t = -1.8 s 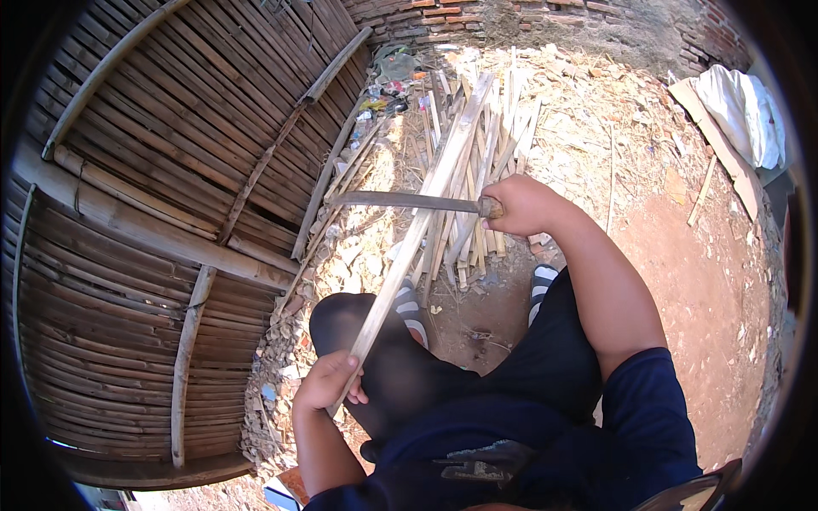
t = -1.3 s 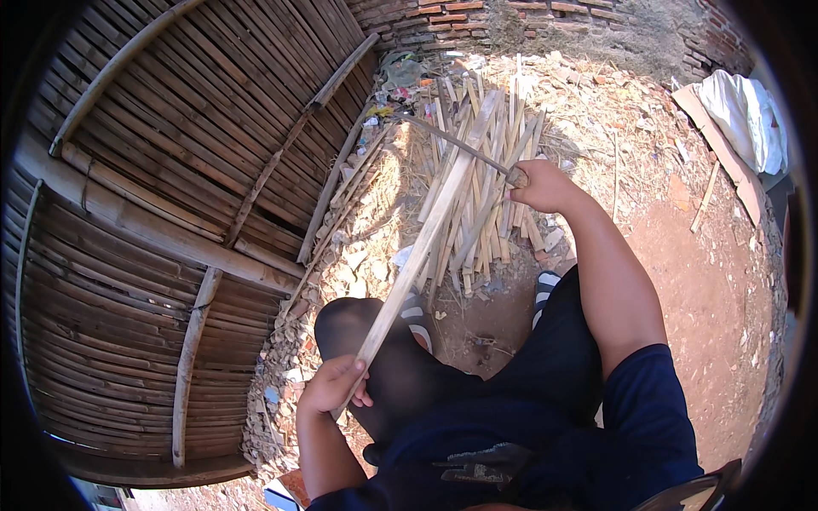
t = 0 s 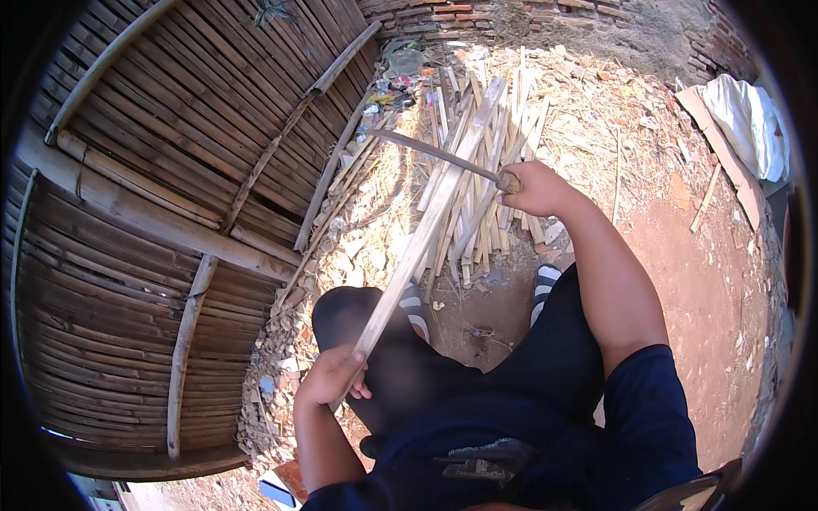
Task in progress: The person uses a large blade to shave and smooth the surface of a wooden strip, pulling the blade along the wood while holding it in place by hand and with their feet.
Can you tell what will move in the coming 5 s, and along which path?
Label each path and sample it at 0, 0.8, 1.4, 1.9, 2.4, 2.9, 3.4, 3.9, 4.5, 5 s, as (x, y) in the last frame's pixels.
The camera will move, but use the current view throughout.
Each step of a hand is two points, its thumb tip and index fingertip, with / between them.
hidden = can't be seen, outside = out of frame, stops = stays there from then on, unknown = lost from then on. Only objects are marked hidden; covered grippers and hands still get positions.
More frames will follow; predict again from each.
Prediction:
large machete with wooden handle: (445, 156) (418, 274) (417, 277) (408, 252) (433, 171) (439, 174) (456, 156) (430, 203) (430, 195) (411, 279)
long pale wooden strip: (422, 239) (430, 240) (431, 238) (414, 231) (417, 233) (420, 236) (417, 233) (413, 230) (409, 223) (418, 228)
right hand: (505, 202)/(505, 180) (496, 252)/(485, 233) (492, 258)/(487, 238) (490, 245)/(483, 224) (498, 209)/(497, 187) (502, 209)/(502, 191) (513, 192)/(515, 175) (504, 223)/(495, 202) (501, 217)/(498, 197) (492, 263)/(479, 239)

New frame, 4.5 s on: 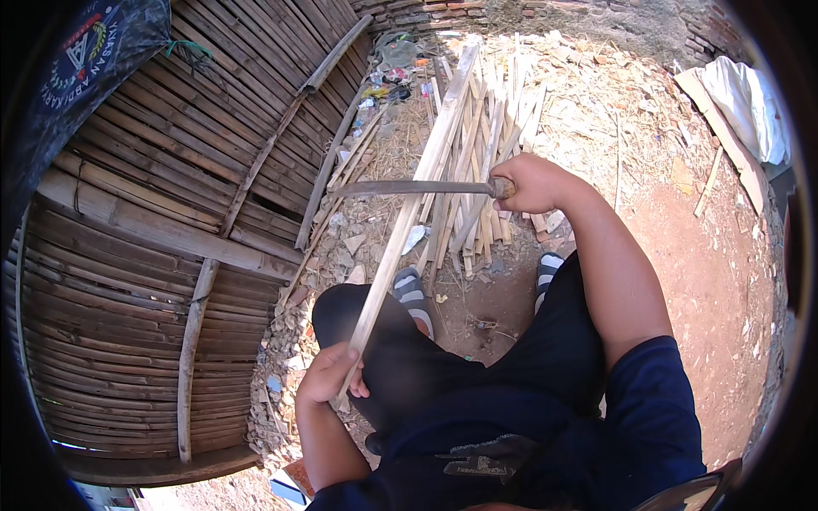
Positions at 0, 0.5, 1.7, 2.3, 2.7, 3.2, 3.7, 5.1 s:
large machete with wooden handle: (427, 187) (411, 273) (407, 261) (408, 248) (448, 135) (440, 143) (412, 241) (437, 154)
right hand: (501, 207)/(497, 186) (492, 255)/(479, 230) (495, 249)/(479, 227) (489, 244)/(486, 223) (507, 184)/(508, 162) (502, 187)/(501, 172) (491, 238)/(484, 218) (502, 194)/(503, 176)

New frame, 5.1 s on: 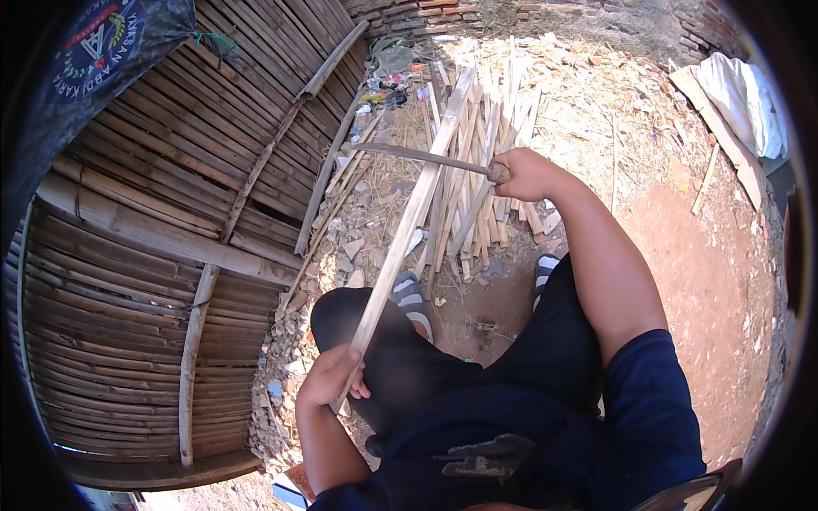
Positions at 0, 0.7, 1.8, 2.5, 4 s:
large machete with wooden handle: (432, 158) (446, 146) (403, 263) (424, 199) (409, 237)
right hand: (497, 196)/(497, 179) (504, 193)/(502, 167) (485, 244)/(474, 228) (495, 219)/(488, 199) (483, 236)/(480, 221)

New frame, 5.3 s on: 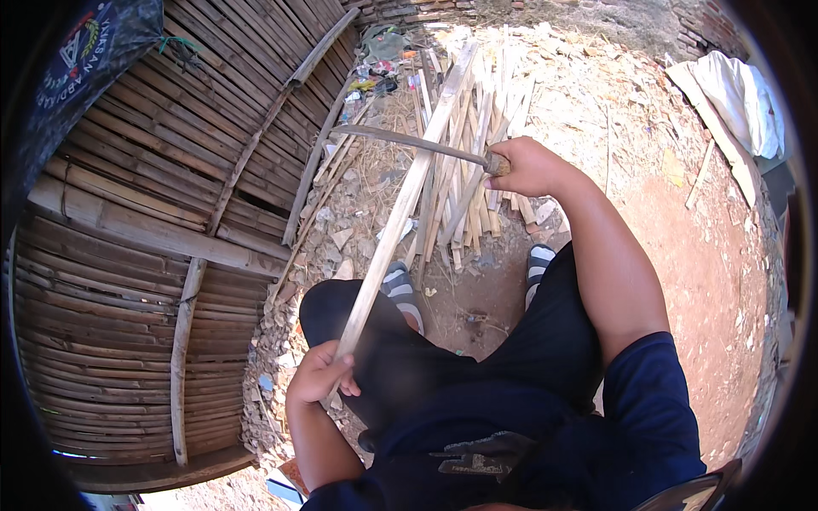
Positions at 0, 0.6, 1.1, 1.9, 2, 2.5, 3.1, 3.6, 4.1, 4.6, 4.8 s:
large machete with wooden handle: (424, 144) (413, 146) (437, 113) (374, 203) (373, 265) (381, 271) (380, 284) (366, 260) (374, 196) (415, 101) (367, 256)
long pale wooden strip: (400, 215) (391, 210) (394, 210) (370, 200) (376, 201) (396, 205) (399, 205) (384, 202) (384, 201) (392, 196) (386, 201)
left hand: (349, 355)/(352, 364) (345, 355)/(353, 361) (354, 369)/(356, 355) (364, 389)/(342, 375) (369, 381)/(347, 371) (373, 375)/(359, 362) (370, 363)/(366, 352) (366, 376)/(358, 357) (367, 365)/(359, 354) stops
right hand: (488, 191)/(490, 167) (478, 197)/(479, 168) (491, 166)/(495, 147) (480, 209)/(473, 189) (479, 226)/(467, 210) (477, 232)/(465, 219) (463, 237)/(464, 223) (457, 227)/(452, 212) (474, 198)/(467, 184) (480, 154)/(487, 141) (459, 228)/(456, 214)

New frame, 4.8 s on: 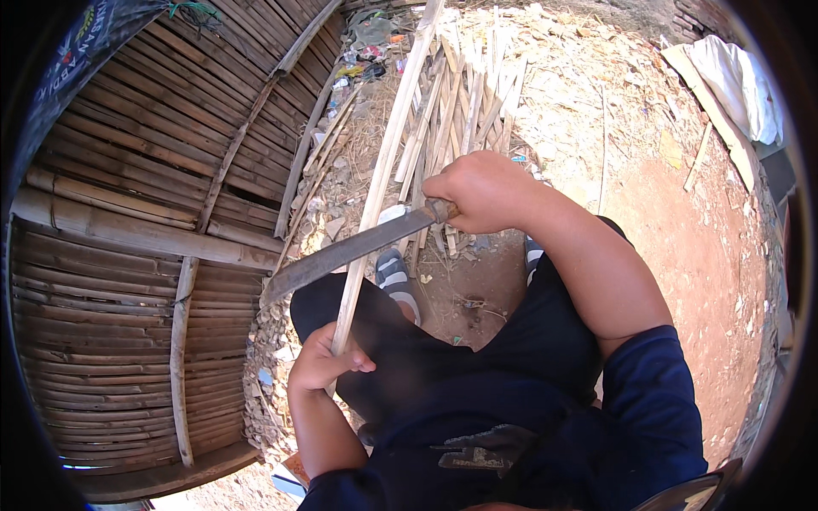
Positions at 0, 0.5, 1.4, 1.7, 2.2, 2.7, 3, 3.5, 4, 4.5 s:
large machete with wooden handle: (358, 245) (390, 106) (369, 274) (420, 59) (367, 160) (368, 274) (432, 53) (394, 101) (373, 249) (364, 219)
right hand: (454, 214)/(450, 199) (475, 150)/(478, 134) (462, 221)/(453, 206) (477, 117)/(489, 110) (458, 165)/(460, 150) (454, 213)/(445, 202) (482, 115)/(492, 108) (470, 139)/(476, 126) (466, 203)/(454, 191) (461, 197)/(454, 184)

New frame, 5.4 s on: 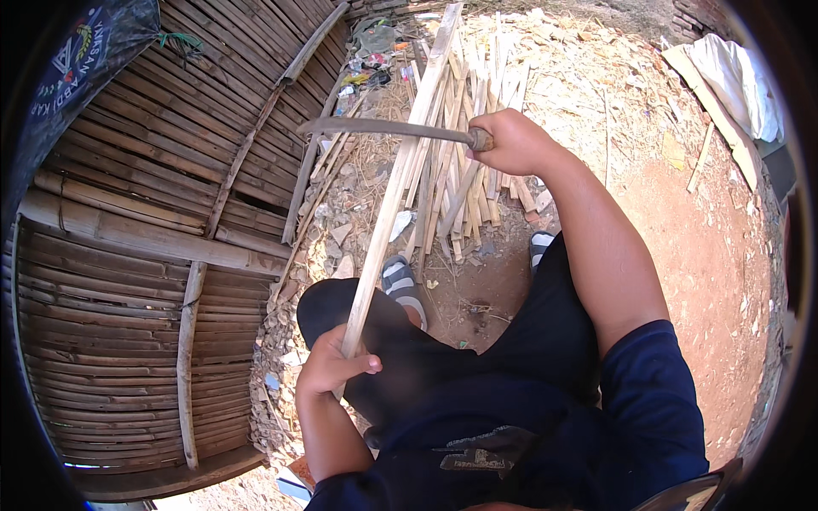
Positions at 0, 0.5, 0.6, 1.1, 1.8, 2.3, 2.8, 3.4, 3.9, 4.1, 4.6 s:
large machete with wooden handle: (397, 128) (384, 269) (390, 187) (385, 259) (388, 242) (382, 233) (402, 128) (416, 98) (433, 85) (401, 131) (461, 87)
long pale wooden strip: (392, 195) (411, 200) (403, 199) (413, 201) (413, 204) (406, 198) (398, 196) (402, 195) stops
right hand: (477, 158)/(478, 144) (465, 220)/(460, 206) (472, 193)/(465, 177) (469, 223)/(462, 203) (471, 217)/(464, 197) (470, 212)/(464, 193) (478, 166)/(482, 151) (482, 150)/(485, 131) (485, 143)/(492, 131) (474, 170)/(478, 153) (486, 136)/(494, 123)

